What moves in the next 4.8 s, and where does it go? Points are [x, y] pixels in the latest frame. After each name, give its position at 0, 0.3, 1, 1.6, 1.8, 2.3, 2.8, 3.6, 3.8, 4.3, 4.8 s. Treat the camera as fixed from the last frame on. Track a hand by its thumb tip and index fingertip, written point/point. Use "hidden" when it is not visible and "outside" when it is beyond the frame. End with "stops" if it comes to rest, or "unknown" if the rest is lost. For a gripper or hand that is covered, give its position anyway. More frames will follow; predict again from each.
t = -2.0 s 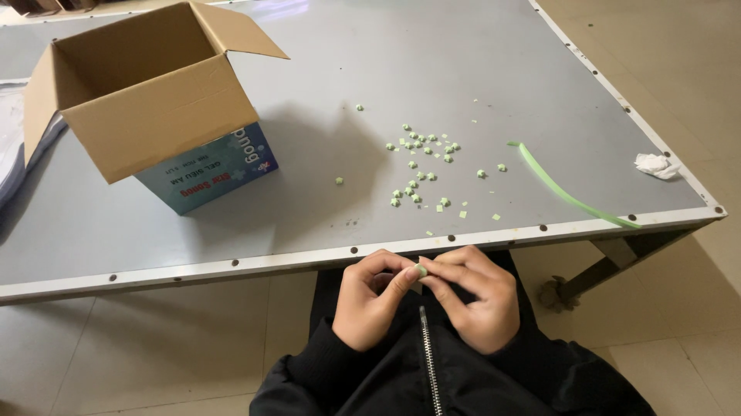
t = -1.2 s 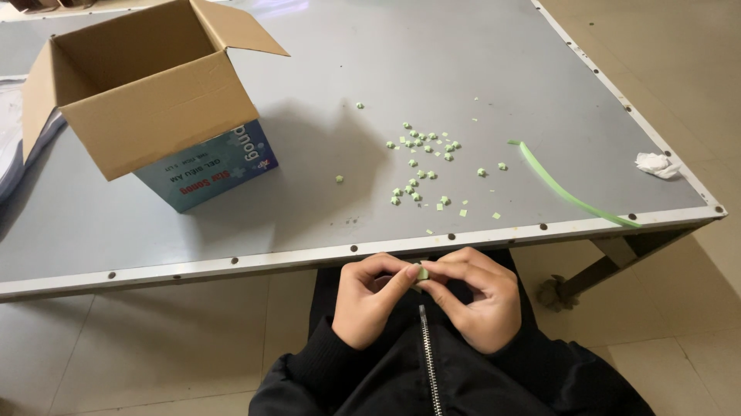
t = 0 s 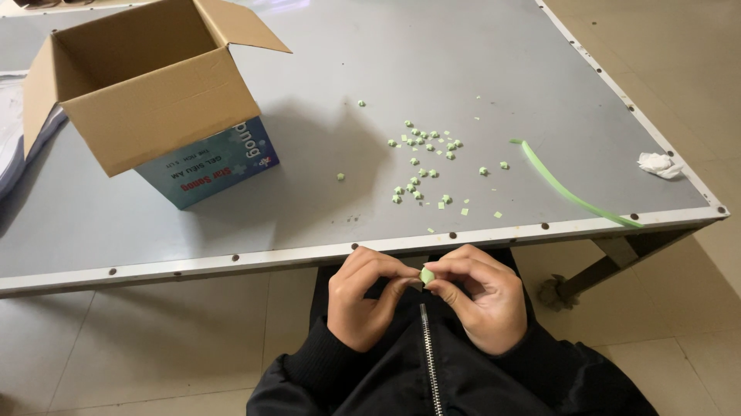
small green paper star: [426, 275] [426, 274] [426, 275] [435, 285] [435, 285] [434, 286] [440, 288] [435, 282] [437, 281] [433, 281] [429, 276]
left hand: [414, 271]/[414, 277] [413, 268]/[413, 277] [409, 268]/[411, 277] [425, 284]/[423, 285] [422, 283]/[422, 285] [420, 283]/[419, 286] [427, 285]/[426, 289] [422, 276]/[420, 284] [426, 281]/[423, 284] [423, 278]/[420, 284] [427, 278]/[434, 280]
right hand: [426, 281]/[427, 270] [426, 279]/[427, 268] [426, 281]/[424, 270] [432, 297]/[435, 281] [432, 297]/[435, 282] [430, 297]/[434, 285] [433, 302]/[440, 288] [433, 293]/[425, 275] [435, 295]/[434, 276] [426, 294]/[430, 279] [423, 283]/[427, 270]

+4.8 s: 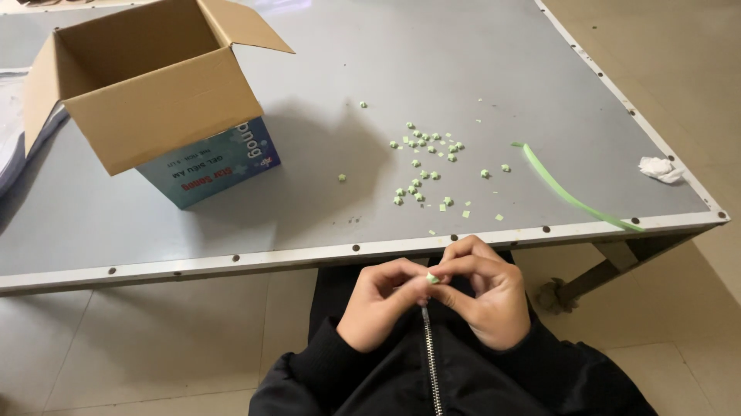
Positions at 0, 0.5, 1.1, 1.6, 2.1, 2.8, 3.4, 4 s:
small green paper star: [432, 278] [408, 233] [387, 191] stops
bundle of green paper strips: [564, 195] [564, 195] [517, 195] [468, 247] [468, 250] [478, 258] [489, 228] [516, 215]
left hand: [430, 280]/[436, 282] [392, 211]/[384, 207] [455, 213]/[451, 210] [449, 234]/[452, 229] [461, 244]/[461, 238] [466, 247]/[466, 251] [389, 203]/[380, 206] [280, 144]/[278, 146]
right hand: [426, 286]/[430, 272] [527, 198]/[545, 178] [514, 199]/[517, 206] [470, 254]/[472, 259] [465, 258]/[468, 259] [461, 264]/[459, 252] [488, 236]/[506, 254] [509, 212]/[514, 241]

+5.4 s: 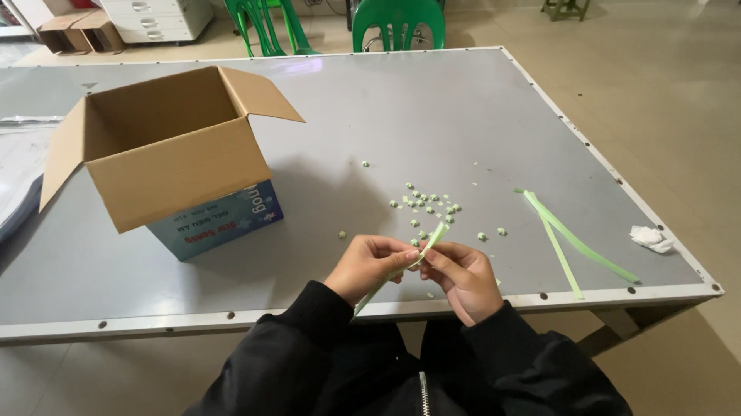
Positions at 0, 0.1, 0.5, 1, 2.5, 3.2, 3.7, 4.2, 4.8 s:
green paper strip: [415, 259] [410, 261] [396, 262] [401, 266] [411, 261] [419, 255] [413, 280] [419, 282] [420, 285]
green paper strip: hidden hidden hidden hidden hidden hidden [404, 252] [394, 267] [394, 267]
left hand: [420, 256]/[418, 250] [419, 256]/[419, 251] [413, 260]/[413, 252] [413, 264]/[413, 255] [405, 260]/[410, 256] [412, 256]/[418, 251] [401, 245]/[403, 244] [427, 282]/[428, 269] [425, 290]/[426, 280]
right hand: [428, 254]/[424, 245] [426, 254]/[422, 248] [422, 248]/[418, 246] [421, 251]/[419, 248] [422, 261]/[416, 256] [424, 258]/[424, 257] [434, 267]/[440, 277] [439, 271]/[447, 283] [430, 276]/[438, 281]

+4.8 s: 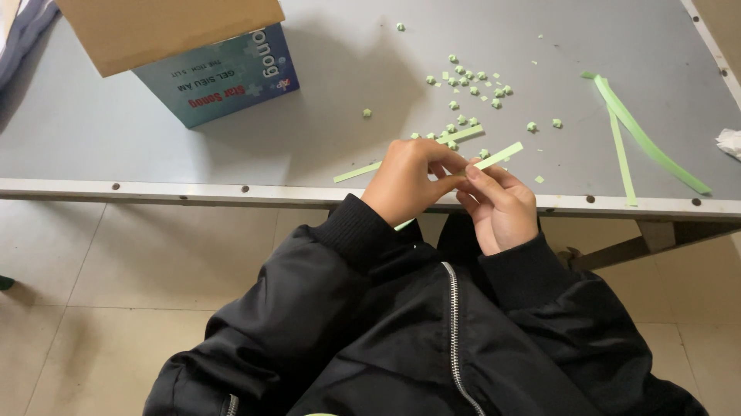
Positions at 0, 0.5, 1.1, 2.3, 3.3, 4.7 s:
green paper strip: [457, 178] [447, 188] [442, 188] [452, 200] [456, 204] [440, 157]
green paper strip: hidden hidden hidden [411, 153] [395, 150] [395, 150]
left hand: [464, 183]/[467, 171] [465, 187]/[468, 167] [456, 175]/[464, 164] [424, 138]/[425, 121] [498, 176]/[498, 174] [446, 164]/[450, 171]
right hand: [469, 169]/[477, 175] [470, 172]/[468, 167] [469, 173]/[467, 166] [504, 183]/[490, 179] [490, 188]/[484, 167] [486, 175]/[484, 173]

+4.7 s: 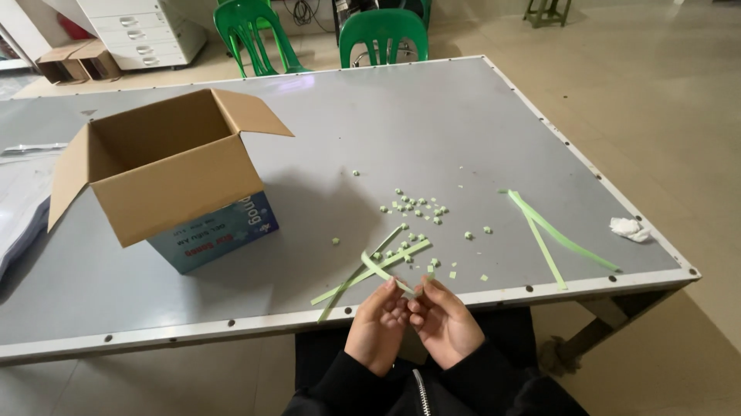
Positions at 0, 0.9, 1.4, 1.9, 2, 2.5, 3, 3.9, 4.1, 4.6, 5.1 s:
green paper strip: [388, 276] [407, 316] [415, 313] [410, 311] [409, 311] [414, 309] [417, 306] [424, 304] [423, 305] [431, 296] [432, 296]
left hand: [392, 282]/[397, 287] [396, 323]/[394, 327] [406, 312]/[405, 319] [392, 299]/[395, 303] [389, 297]/[392, 301] [393, 303]/[392, 303] [391, 302]/[389, 301] [400, 311]/[402, 304] [400, 312]/[401, 319] [403, 314]/[407, 320] [401, 312]/[396, 337]
right hand: [427, 285]/[425, 284] [412, 321]/[407, 319] [414, 319]/[412, 320] [412, 317]/[414, 317] [411, 316]/[414, 316] [410, 313]/[415, 315] [409, 314]/[419, 318] [412, 313]/[421, 315] [411, 314]/[421, 315] [411, 315]/[414, 314] [408, 316]/[414, 316]

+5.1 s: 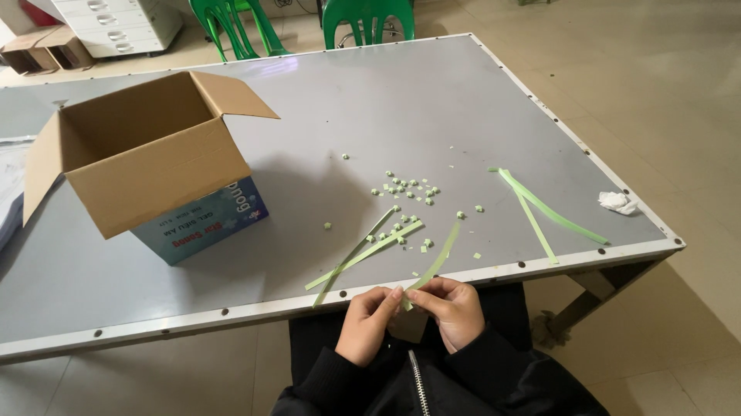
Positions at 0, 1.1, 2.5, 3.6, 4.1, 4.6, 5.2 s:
green paper strip: [431, 273] [426, 265] [391, 271] stops
left hand: [401, 289]/[397, 315] [413, 310]/[412, 317] [396, 287]/[400, 296] [395, 286]/[396, 302] [395, 286]/[394, 304] [399, 292]/[396, 307] [393, 285]/[394, 297]
right hand: [408, 294]/[414, 294] [421, 285]/[427, 280] [404, 304]/[403, 294] [405, 307]/[405, 302] [405, 310]/[399, 301] [411, 315]/[402, 308] [402, 307]/[402, 299]

